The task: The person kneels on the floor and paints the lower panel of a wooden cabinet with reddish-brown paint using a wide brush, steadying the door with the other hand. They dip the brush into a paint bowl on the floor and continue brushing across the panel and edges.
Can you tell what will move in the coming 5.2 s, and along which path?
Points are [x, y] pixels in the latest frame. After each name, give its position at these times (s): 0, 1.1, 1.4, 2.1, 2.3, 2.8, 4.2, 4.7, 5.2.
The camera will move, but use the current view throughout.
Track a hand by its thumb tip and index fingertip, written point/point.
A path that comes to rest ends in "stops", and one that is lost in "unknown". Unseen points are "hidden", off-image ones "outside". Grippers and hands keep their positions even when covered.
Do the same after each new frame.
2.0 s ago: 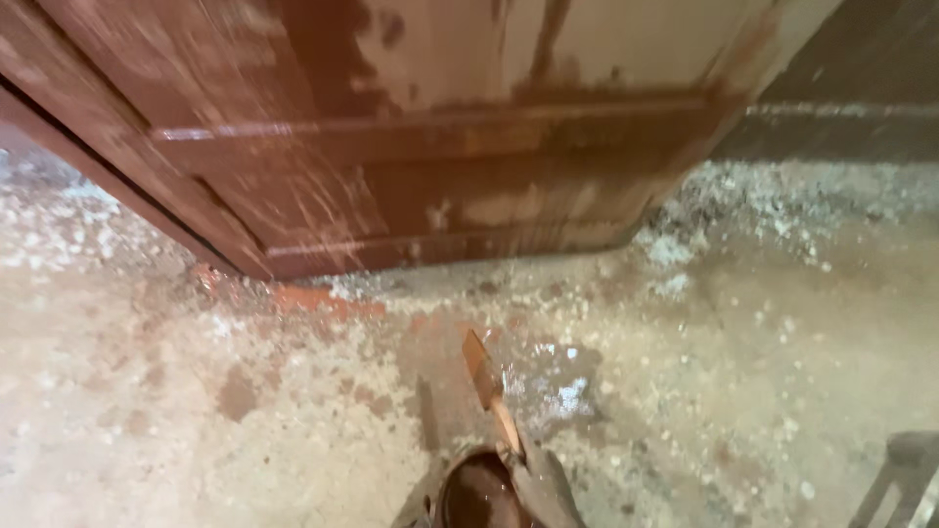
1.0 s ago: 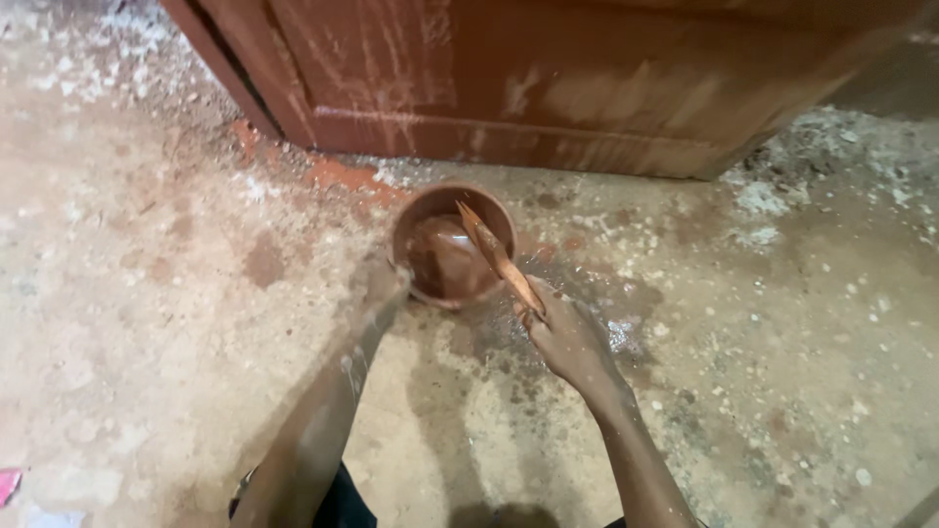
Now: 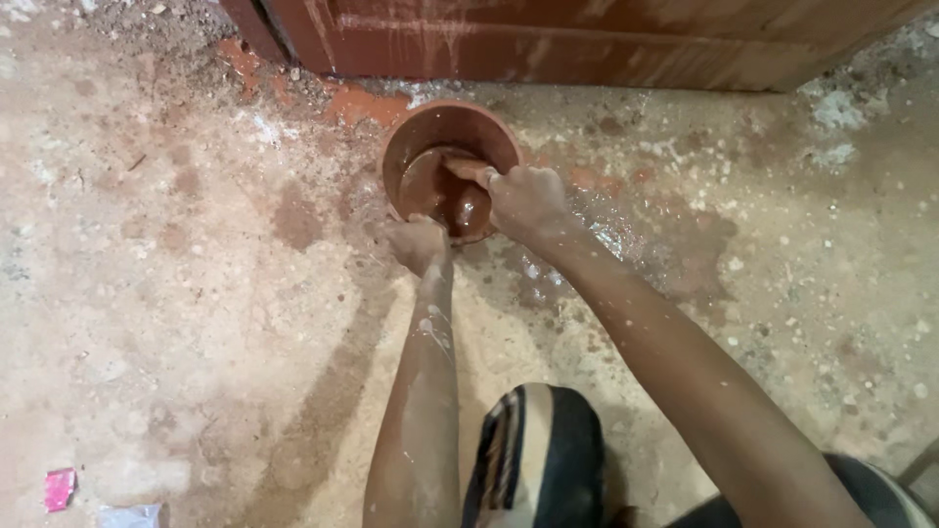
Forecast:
wide wooden paint brush: [475, 173] [508, 186] [543, 184] [800, 20] outside outside outside outside outside
round brown paint bucket: [449, 172] [465, 157] stops
left hand: [415, 212]/[399, 223] [435, 137]/[417, 151] [586, 6]/[567, 10] outside outside outside outside outside outside
right hand: [502, 196]/[481, 174] [548, 215]/[539, 221] [543, 173]/[528, 182] [803, 77]/[806, 82] [768, 33]/[779, 26] outside outside outside outside

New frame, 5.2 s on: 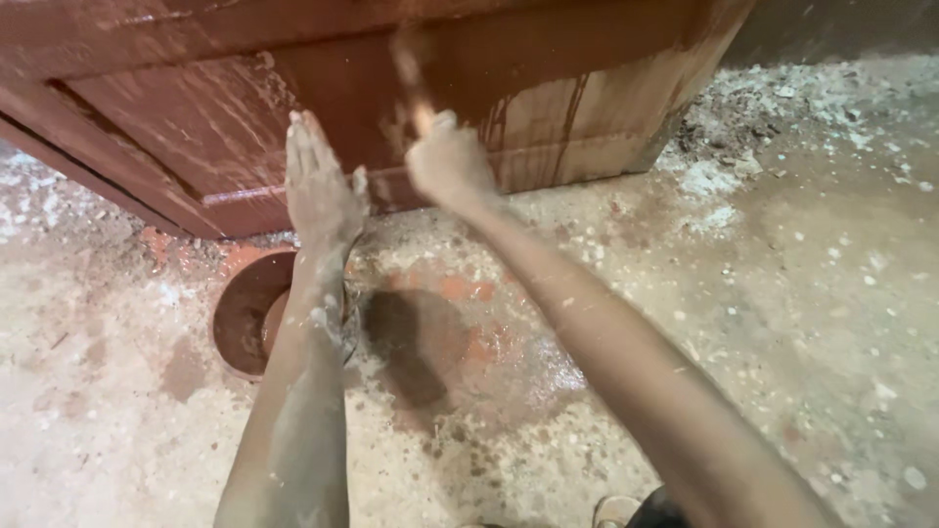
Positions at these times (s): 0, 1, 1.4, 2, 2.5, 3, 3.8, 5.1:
wide wooden paint brush: [415, 91] [632, 108] [383, 157] [673, 120] [444, 172] [522, 152] [398, 190] [673, 141]
left hand: [361, 167]/[303, 112] [462, 193]/[424, 134] [390, 209]/[348, 154] [456, 203]/[410, 145] [414, 218]/[386, 170] [414, 215]/[388, 161] [360, 230]/[333, 172] [623, 203]/[616, 129]
right hand: [441, 152]/[441, 126] [633, 161]/[631, 136] [407, 211]/[415, 202] [663, 163]/[661, 163] [454, 217]/[445, 208] [535, 177]/[530, 171] [403, 218]/[405, 204] [675, 141]/[677, 170]

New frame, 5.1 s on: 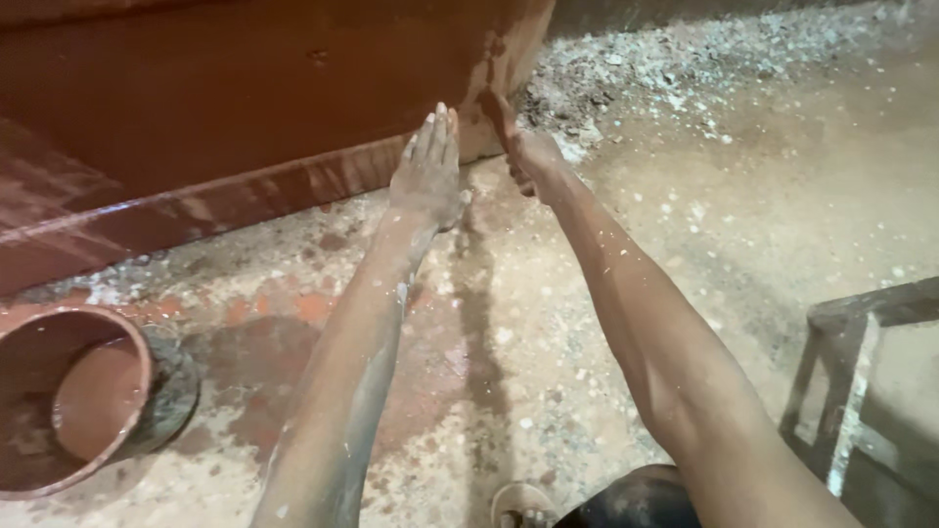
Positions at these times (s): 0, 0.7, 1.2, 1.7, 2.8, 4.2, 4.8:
wide wooden paint brush: [503, 120] [510, 105] [450, 135] [526, 110] [444, 117] [345, 176] [358, 175]
left hand: [466, 189]/[445, 112] [430, 195]/[400, 118] [389, 195]/[390, 130] [400, 206]/[353, 134] [357, 209]/[302, 142] [283, 227]/[250, 169] [314, 235]/[288, 182]
right hand: [505, 119]/[511, 149] [522, 130]/[509, 158] [459, 153]/[461, 188] [521, 139]/[520, 160] [451, 154]/[449, 147] [363, 222]/[368, 240] [388, 203]/[409, 212]

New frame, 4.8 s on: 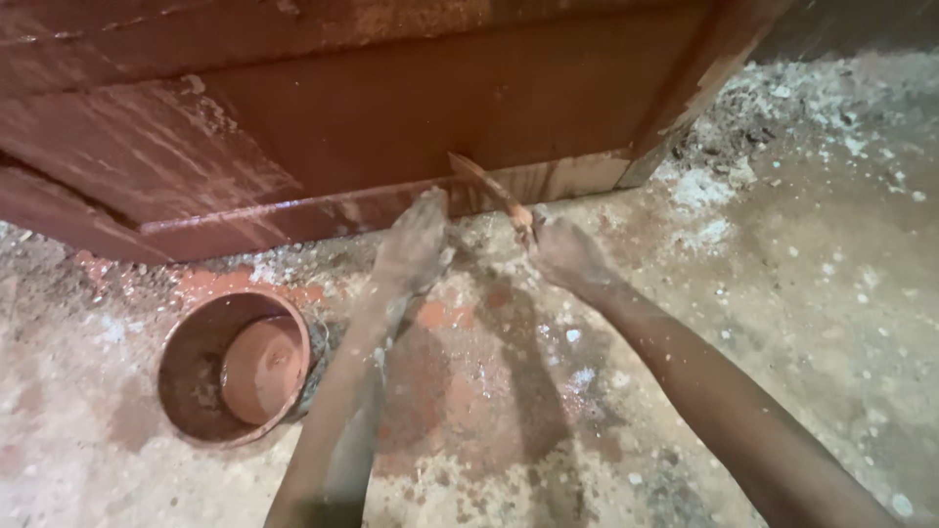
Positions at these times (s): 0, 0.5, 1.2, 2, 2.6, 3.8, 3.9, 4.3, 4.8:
wide wooden paint brush: [499, 195] [479, 225] [574, 142] [516, 140] [518, 130] [459, 152] [460, 158] [425, 195] [620, 158]
left hand: [451, 249]/[436, 196] [452, 244]/[428, 196] [412, 241]/[377, 180] [431, 225]/[384, 171] [461, 248]/[426, 183] [401, 199]/[379, 152] [391, 195]/[361, 143] [393, 232]/[332, 165] [403, 233]/[353, 161]
right hand: [526, 227]/[541, 237] [493, 231]/[507, 227] [588, 178]/[603, 175] [494, 181]/[514, 189] [486, 151]/[482, 165] [435, 197]/[449, 194] [436, 205]/[452, 198] [451, 234]/[455, 222] [618, 198]/[628, 194]

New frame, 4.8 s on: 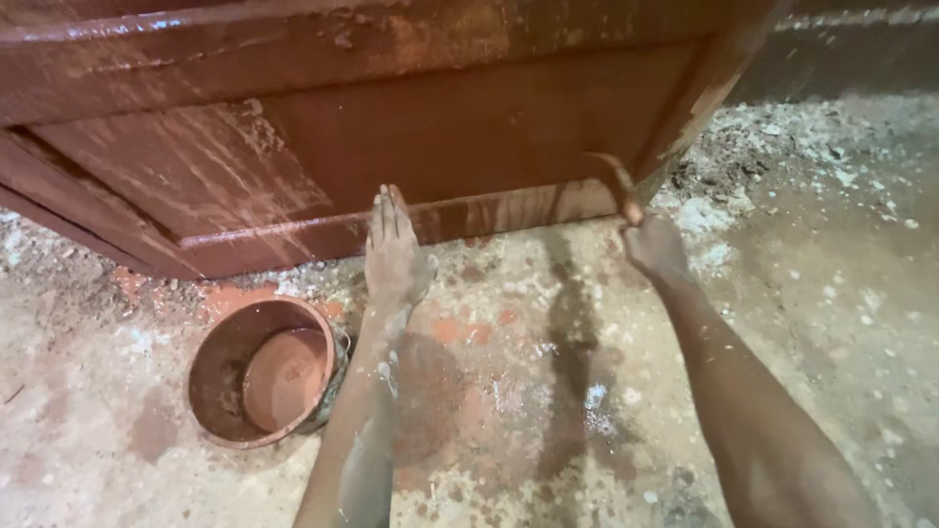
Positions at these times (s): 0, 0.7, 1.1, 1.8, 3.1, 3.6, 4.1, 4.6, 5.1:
wide wooden paint brush: [624, 191] [412, 226] [543, 182] [425, 181] [431, 184] [622, 138] [494, 155] [534, 154] [593, 132]
left hand: [428, 255]/[386, 190] [414, 249]/[368, 196] [409, 252]/[363, 183] [401, 238]/[366, 168] [421, 246]/[370, 162] [420, 251]/[372, 170] [421, 251]/[371, 171] [405, 247]/[373, 174] [415, 249]/[377, 171]
right hand: [623, 226]/[631, 224] [436, 256]/[436, 242] [552, 217]/[552, 220] [426, 212]/[433, 213] [449, 225]/[460, 238] [614, 149]/[605, 194] [491, 202]/[488, 193] [544, 179]/[552, 193] [574, 185]/[570, 183]

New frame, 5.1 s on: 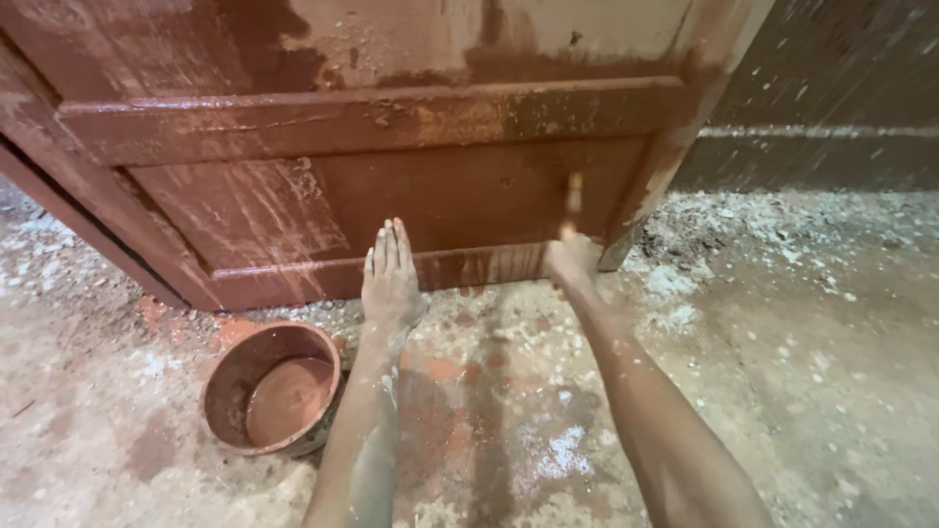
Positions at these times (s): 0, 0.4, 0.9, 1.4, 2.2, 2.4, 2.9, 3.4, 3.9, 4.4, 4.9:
wide wooden paint brush: [572, 205] [443, 215] [603, 216] [432, 235] [580, 212] [492, 215] [515, 202] [566, 206] [483, 219] [579, 211] [488, 267]
right hand: [556, 247]/[554, 246] [451, 255]/[464, 260] [597, 246]/[600, 260] [444, 263]/[458, 264] [577, 236]/[562, 250] [489, 249]/[490, 254] [520, 229]/[516, 237] [560, 238]/[546, 246] [493, 232]/[485, 258] [566, 238]/[554, 249] [497, 271]/[497, 283]

